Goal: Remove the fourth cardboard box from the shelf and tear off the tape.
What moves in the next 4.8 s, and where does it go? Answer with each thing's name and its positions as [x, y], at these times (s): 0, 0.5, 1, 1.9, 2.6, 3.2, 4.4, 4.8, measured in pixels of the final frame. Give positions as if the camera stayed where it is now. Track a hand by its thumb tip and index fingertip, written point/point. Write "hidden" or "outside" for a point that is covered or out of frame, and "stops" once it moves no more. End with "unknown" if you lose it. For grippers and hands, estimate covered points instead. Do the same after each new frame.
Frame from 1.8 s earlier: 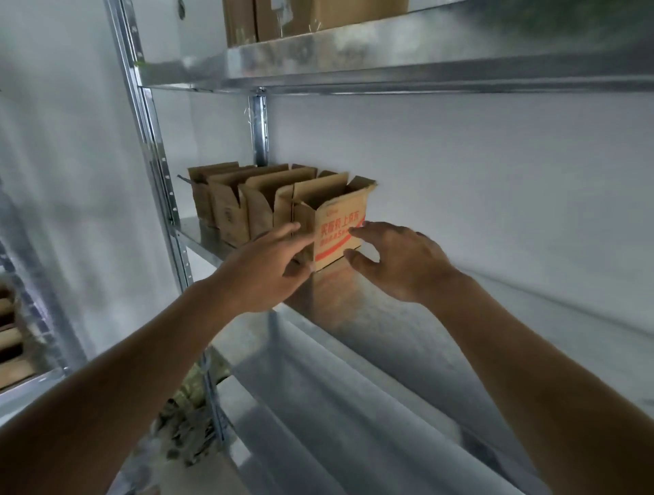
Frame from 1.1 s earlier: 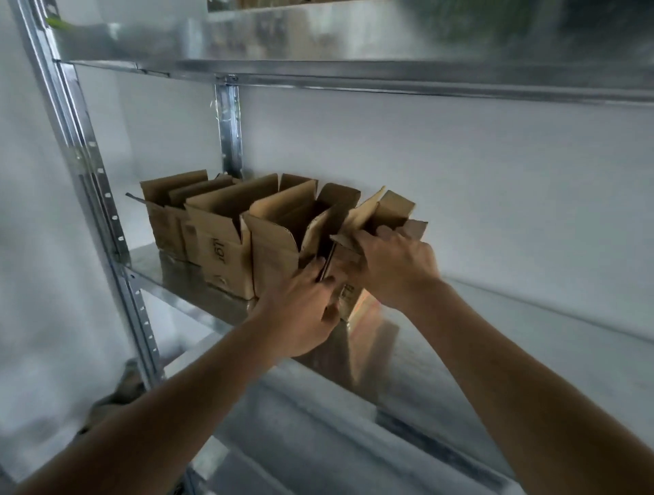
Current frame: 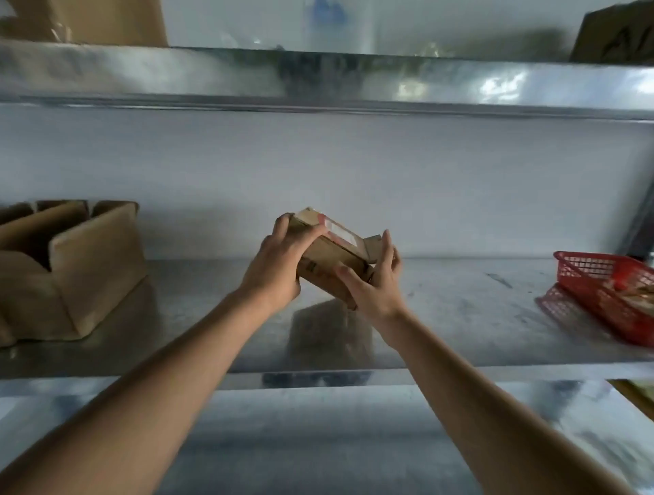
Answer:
small cardboard box with red print: [335, 257] [436, 293] [458, 299] [455, 297] [461, 299] [474, 301] [476, 296] [478, 295]
left hand: [285, 276]/[326, 228] [407, 280]/[467, 262] [478, 304]/[491, 239] [484, 297]/[481, 255] [484, 295]/[499, 259] [521, 300]/[514, 260] [528, 304]/[514, 253] [545, 303]/[518, 247]
right hand: [335, 266]/[383, 230] [458, 309]/[468, 291] [522, 306]/[504, 265] [503, 297]/[505, 283] [531, 266]/[520, 270] [544, 263]/[550, 266] [539, 267]/[534, 265] [567, 250]/[564, 240]

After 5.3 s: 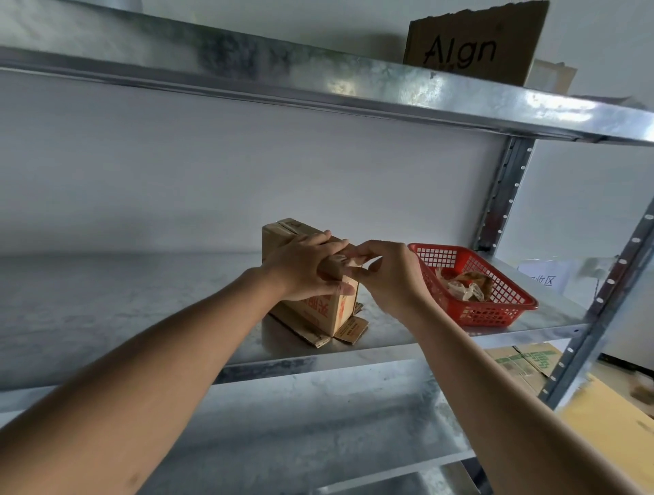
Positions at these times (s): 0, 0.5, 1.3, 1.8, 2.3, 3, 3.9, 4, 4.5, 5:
small cardboard box with red print: [312, 286] [312, 285] [310, 285] [341, 282] [386, 283] stops
left hand: [355, 290]/[347, 238] [354, 289]/[343, 241] [355, 286]/[342, 250] [391, 280]/[377, 239] [436, 278]/[408, 236] stops
right hand: [343, 267]/[347, 256] [350, 245]/[345, 246] [327, 243]/[328, 229] [395, 234]/[395, 232] [459, 271]/[449, 272] [448, 279]/[448, 271] [445, 263]/[441, 258] [443, 263]/[440, 259] [446, 263]/[434, 251] [444, 280]/[454, 274]

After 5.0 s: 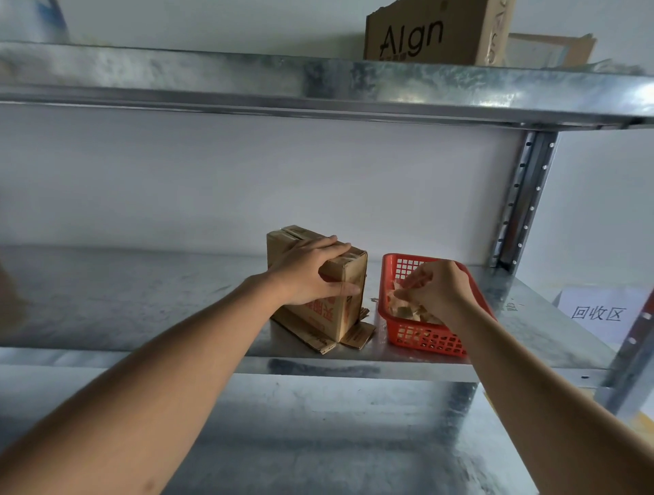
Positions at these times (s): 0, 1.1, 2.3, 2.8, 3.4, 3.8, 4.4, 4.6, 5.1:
small cardboard box with red print: [317, 289] [305, 289] [240, 294] [252, 295] [245, 296] [244, 295] [253, 291] [255, 291] [257, 294]
left hand: [360, 288]/[349, 242] [354, 295]/[333, 252] [252, 242]/[269, 239] [252, 239]/[265, 251] [260, 243]/[254, 259] [262, 243]/[251, 262] [281, 245]/[298, 248] stops
right hand: [392, 293]/[406, 287] [337, 261]/[344, 249] [235, 288]/[251, 257] [266, 266]/[263, 254] [268, 262]/[256, 263] [248, 261]/[261, 251] [304, 259]/[286, 257] [290, 260]/[279, 256] [280, 238]/[277, 234]

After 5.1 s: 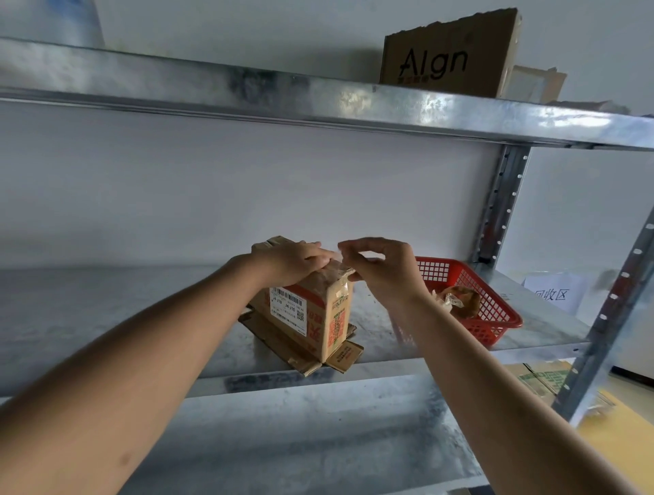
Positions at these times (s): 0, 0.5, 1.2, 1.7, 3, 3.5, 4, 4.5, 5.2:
small cardboard box with red print: [302, 306] [301, 307] [300, 307] [302, 304] [343, 307] [339, 308] [336, 308] [340, 308] [400, 310]
left hand: [327, 257]/[339, 255] [326, 253]/[339, 250] [328, 256]/[334, 249] [331, 253]/[337, 251] [389, 277]/[375, 266] [383, 282]/[370, 265] [380, 284]/[368, 264] [385, 279]/[371, 266] [436, 284]/[430, 273]
right hand: [345, 252]/[340, 247] [323, 279]/[320, 275] [322, 293]/[316, 278] [346, 268]/[341, 263] [420, 293]/[429, 304] [426, 297]/[428, 289] [432, 294]/[430, 283] [474, 300]/[464, 307] [461, 282]/[457, 269]

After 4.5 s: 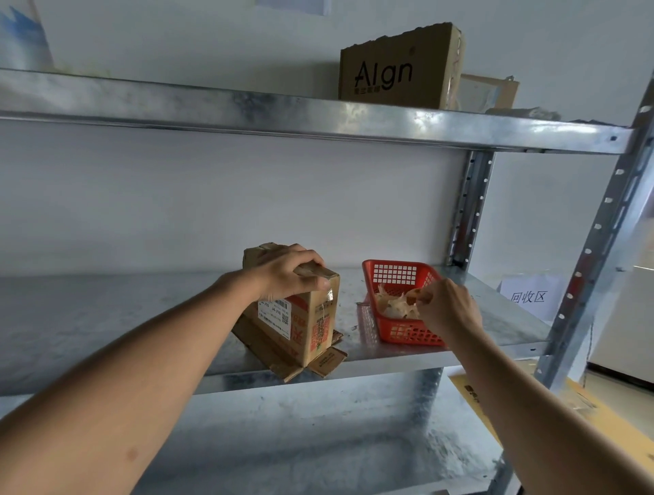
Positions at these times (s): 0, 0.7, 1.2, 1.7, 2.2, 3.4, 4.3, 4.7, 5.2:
small cardboard box with red print: [290, 310] [344, 312] [343, 310] [341, 310] [343, 309] [301, 310] [302, 310] [304, 310] [310, 308]
left hand: [330, 281]/[325, 269] [378, 285]/[377, 275] [379, 285]/[376, 274] [378, 284]/[375, 272] [383, 282]/[378, 272] [317, 260]/[325, 258] [315, 260]/[326, 261] [321, 257]/[329, 266] [347, 270]/[337, 271]
right hand: [427, 301]/[418, 308] [415, 284]/[411, 271] [395, 307]/[398, 304] [389, 297]/[394, 292] [409, 275]/[410, 284] [347, 288]/[350, 280] [346, 287]/[344, 282] [351, 260]/[351, 246] [347, 281]/[343, 276]

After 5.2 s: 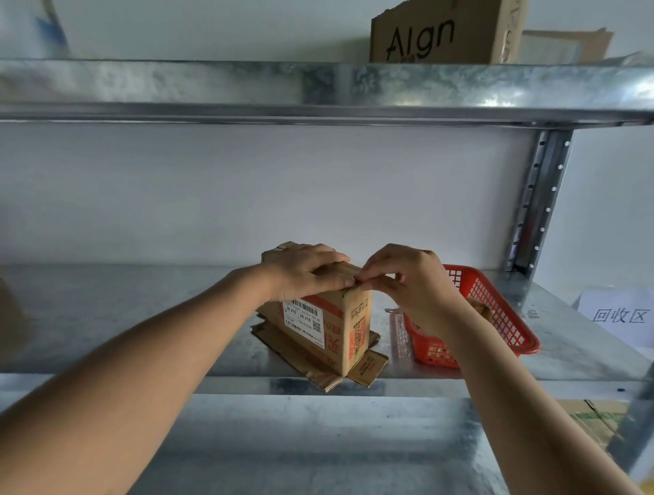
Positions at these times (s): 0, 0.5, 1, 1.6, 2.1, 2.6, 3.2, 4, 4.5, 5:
small cardboard box with red print: [318, 313] [319, 313] [310, 312] [281, 312] [277, 314] [274, 314] [274, 315] [275, 316] [275, 314] [258, 311]
strip of clear tape: [357, 278] [363, 262] [340, 273] [350, 254] [324, 240] [309, 261] [306, 257] [307, 263] [310, 261] [317, 258]
left hand: [359, 271]/[355, 272] [361, 277]/[356, 261] [321, 265]/[289, 265] [243, 292]/[280, 256] [306, 276]/[304, 252] [299, 278]/[300, 254] [299, 278]/[302, 258] [298, 278]/[304, 260] [300, 274]/[308, 259] [279, 274]/[288, 252]
right hand: [363, 284]/[357, 278] [370, 251]/[365, 255] [353, 262]/[346, 266] [395, 252]/[386, 241] [355, 204]/[323, 212] [308, 262]/[314, 260] [300, 260]/[313, 254] [342, 262]/[319, 274] [302, 264]/[307, 237] [327, 249]/[330, 255]

